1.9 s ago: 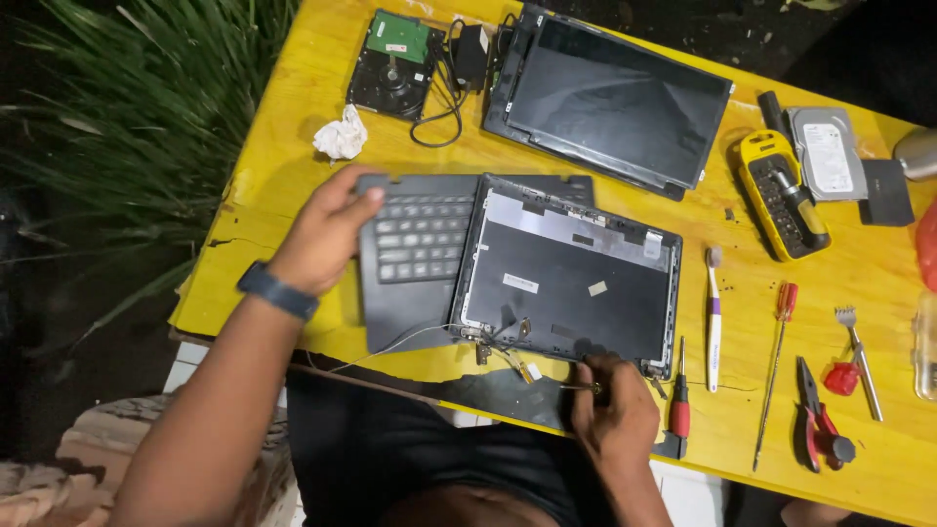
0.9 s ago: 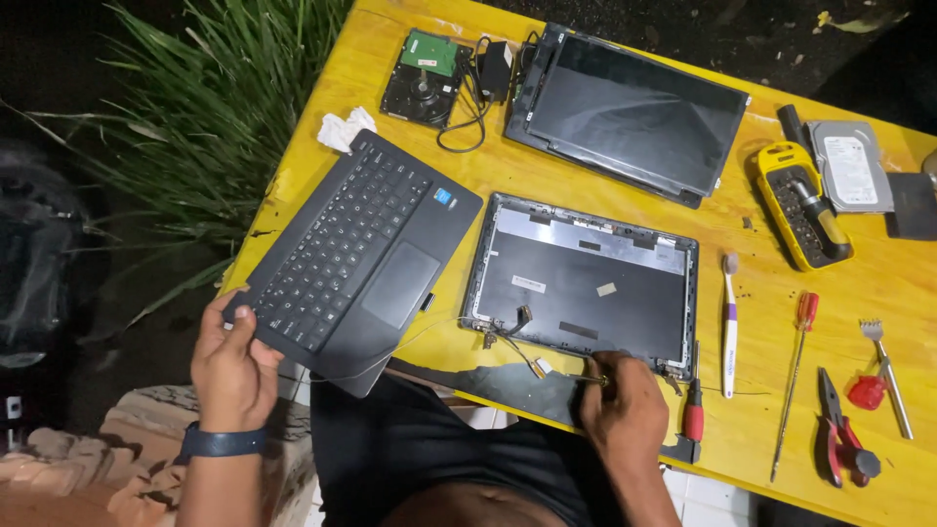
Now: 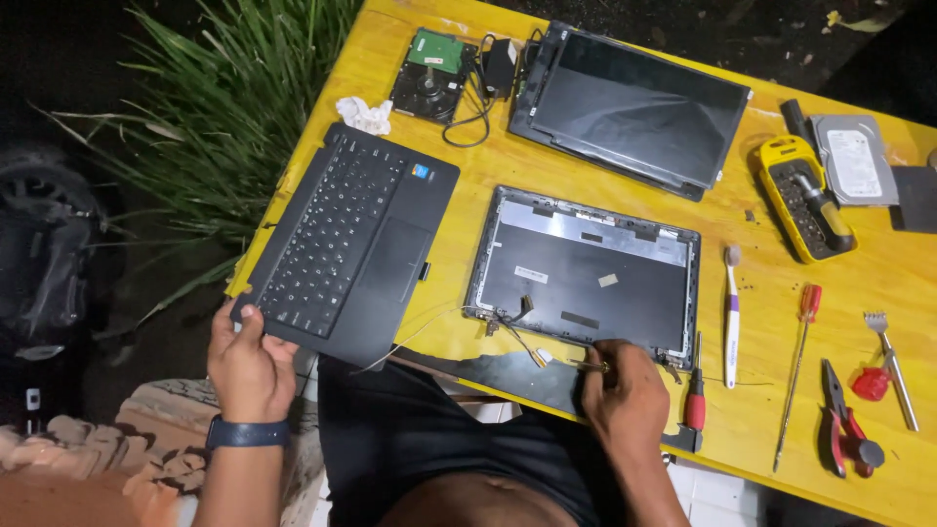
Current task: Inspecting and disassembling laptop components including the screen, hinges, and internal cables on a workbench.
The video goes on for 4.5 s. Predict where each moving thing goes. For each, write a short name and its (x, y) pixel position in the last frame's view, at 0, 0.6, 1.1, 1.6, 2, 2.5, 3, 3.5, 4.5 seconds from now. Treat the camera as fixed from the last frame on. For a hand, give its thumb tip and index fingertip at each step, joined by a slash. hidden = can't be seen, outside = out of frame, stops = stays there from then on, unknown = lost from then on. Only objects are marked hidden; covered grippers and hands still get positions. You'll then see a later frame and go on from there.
black laptop keyboard base: (348, 243) (358, 230) (363, 236) (361, 224) stops
small yellow-handled screwdriver: (597, 367) (592, 362) (615, 352) (596, 328) (549, 327) (500, 300) (495, 300) (497, 299) hidden
left hand: (246, 307)/(247, 295) (257, 294)/(259, 275) (273, 284)/(257, 266) (474, 317)/(475, 313) (472, 302)/(469, 294) (463, 293)/(463, 286) (461, 292)/(460, 284) (454, 300)/(460, 287) (458, 313)/(464, 296)
right hand: (595, 357)/(602, 350) (595, 359)/(594, 350) (623, 362)/(625, 350) (605, 339)/(606, 326) (562, 330)/(562, 328) (510, 308)/(509, 300) (505, 309)/(506, 296) (500, 314)/(506, 307) (500, 334)/(492, 325)

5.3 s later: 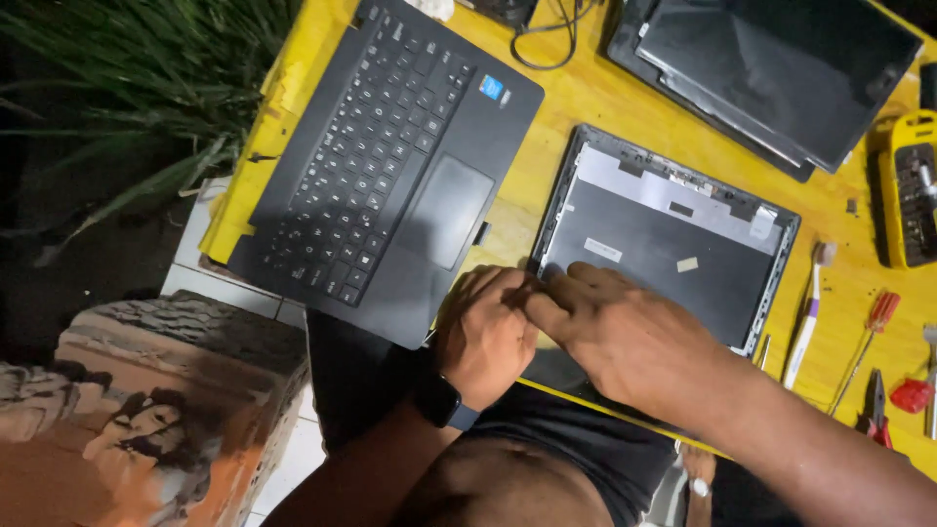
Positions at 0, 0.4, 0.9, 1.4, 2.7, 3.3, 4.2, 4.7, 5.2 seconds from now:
black laptop keyboard base: (388, 170) (388, 170) (388, 170) (388, 170) (388, 170) (388, 170) (388, 170) (384, 179) (386, 189)
left hand: (528, 307)/(536, 294) (547, 305)/(547, 296) (530, 307)/(557, 305) (558, 302)/(556, 308) (558, 289)/(561, 295) (556, 292)/(564, 292) (300, 327)/(246, 317) (329, 308)/(295, 304) (326, 322)/(305, 266)
right hand: (562, 343)/(548, 330) (552, 324)/(590, 326) (595, 351)/(573, 326) (592, 340)/(577, 327) (599, 313)/(573, 299) (621, 324)/(547, 291) (680, 364)/(681, 357) (667, 367)/(666, 360) (664, 367)/(663, 362)

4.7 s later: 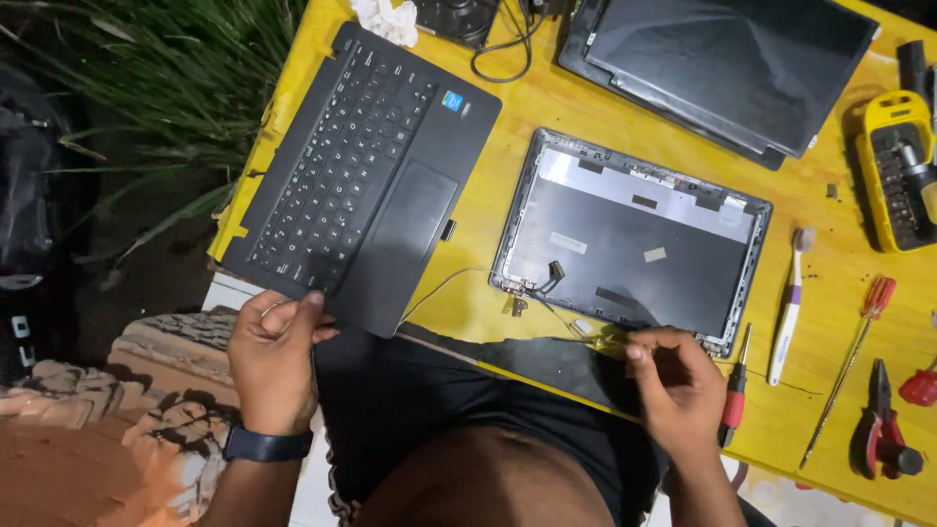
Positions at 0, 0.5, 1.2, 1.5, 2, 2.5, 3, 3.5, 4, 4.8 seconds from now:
black laptop keyboard base: (363, 181) (359, 188) (326, 117) (307, 72) (369, 30) (378, 24) (373, 23) (371, 25) (354, 24) (350, 21)
left hand: (314, 297)/(286, 294) (302, 302)/(286, 255) (235, 268)/(218, 193) (227, 201)/(220, 180) (325, 115)/(316, 111) (336, 91)/(326, 80) (328, 86)/(311, 99) (318, 63)/(309, 80) (288, 35)/(291, 46) (280, 53)/(269, 68)

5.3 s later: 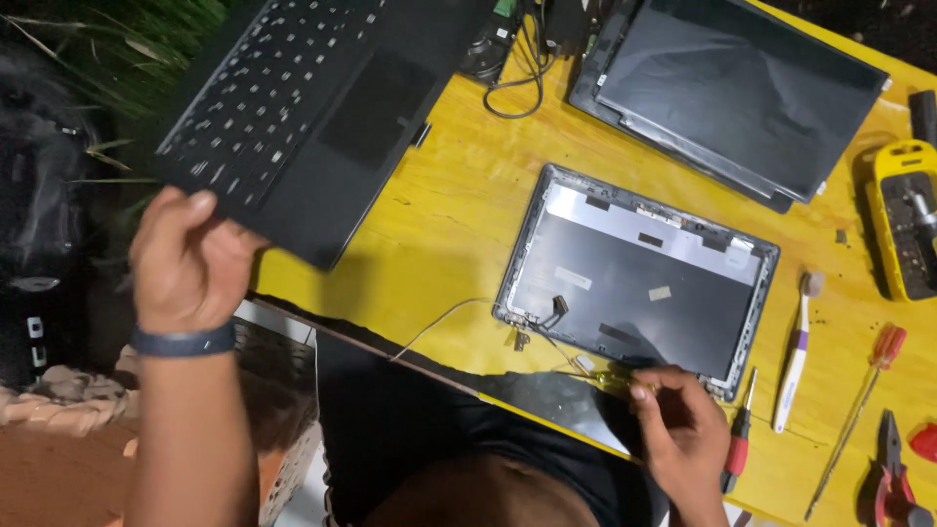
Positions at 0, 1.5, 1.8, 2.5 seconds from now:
black laptop keyboard base: (325, 100) hidden hidden (428, 186)
small yellow-handled screwdriver: (609, 382) (650, 396) (606, 413) hidden
right hand: (639, 387)/(639, 382) (687, 389)/(678, 382) (641, 373)/(615, 381) (561, 269)/(520, 187)

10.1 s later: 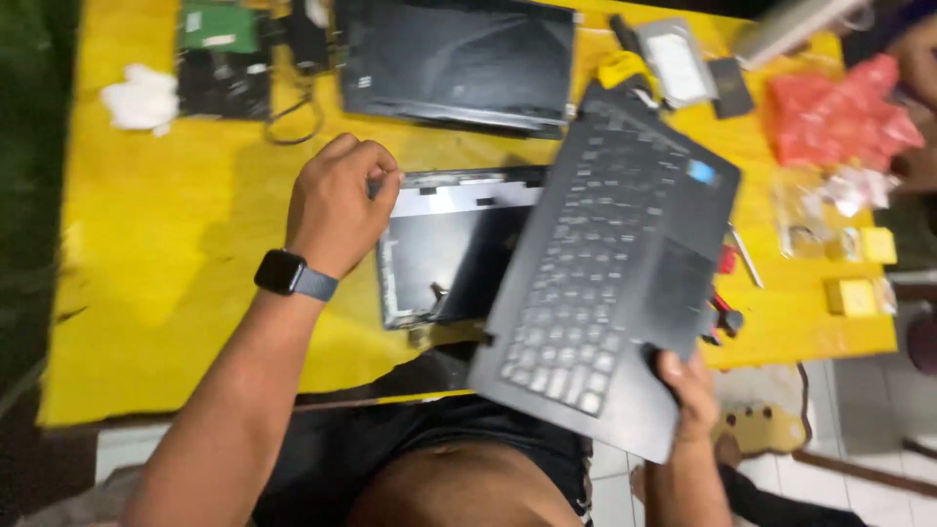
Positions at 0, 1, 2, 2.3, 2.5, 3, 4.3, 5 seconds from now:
black laptop keyboard base: (612, 271) (312, 305) (222, 292) (227, 288) (232, 288) (231, 276) (218, 296) (218, 296)
small yellow-handled screwdriver: hidden hidden (549, 359) (564, 348) (563, 339) (562, 334) (740, 324) (643, 288)
left hand: (390, 175)/(389, 181) (228, 355)/(231, 306) (160, 337)/(155, 298) (159, 326)/(148, 308) (163, 327)/(151, 300) (138, 311)/(118, 278) (416, 323)/(413, 311) (414, 328)/(412, 315)
right hand: (667, 363)/(661, 322) (406, 354)/(417, 367) (525, 368)/(504, 344) (544, 349)/(524, 330) (545, 344)/(526, 324) (550, 343)/(530, 317) (735, 330)/(741, 306) (645, 288)/(636, 289)

